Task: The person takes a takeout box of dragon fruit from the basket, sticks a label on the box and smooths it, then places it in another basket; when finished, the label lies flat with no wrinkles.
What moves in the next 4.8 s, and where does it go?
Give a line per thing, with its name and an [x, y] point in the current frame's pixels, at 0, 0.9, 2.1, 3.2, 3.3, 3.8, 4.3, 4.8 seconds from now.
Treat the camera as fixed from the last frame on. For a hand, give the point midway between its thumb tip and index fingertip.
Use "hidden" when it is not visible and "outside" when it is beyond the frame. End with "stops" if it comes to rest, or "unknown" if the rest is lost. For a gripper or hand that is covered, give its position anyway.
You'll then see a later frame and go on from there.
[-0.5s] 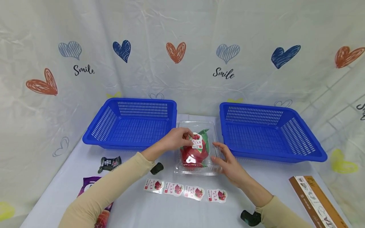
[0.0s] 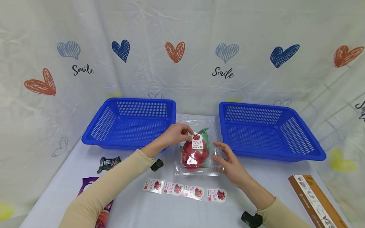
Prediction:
clear takeout box of dragon fruit: [197, 149] [206, 146] [265, 117] [285, 123] [284, 125] [282, 128] [279, 131] [270, 132]
left hand: [198, 137] [191, 117] [212, 127] [235, 137] stops
right hand: [219, 150] [231, 146] [298, 119] [318, 122] [317, 124] [312, 127] [307, 129] [296, 128]

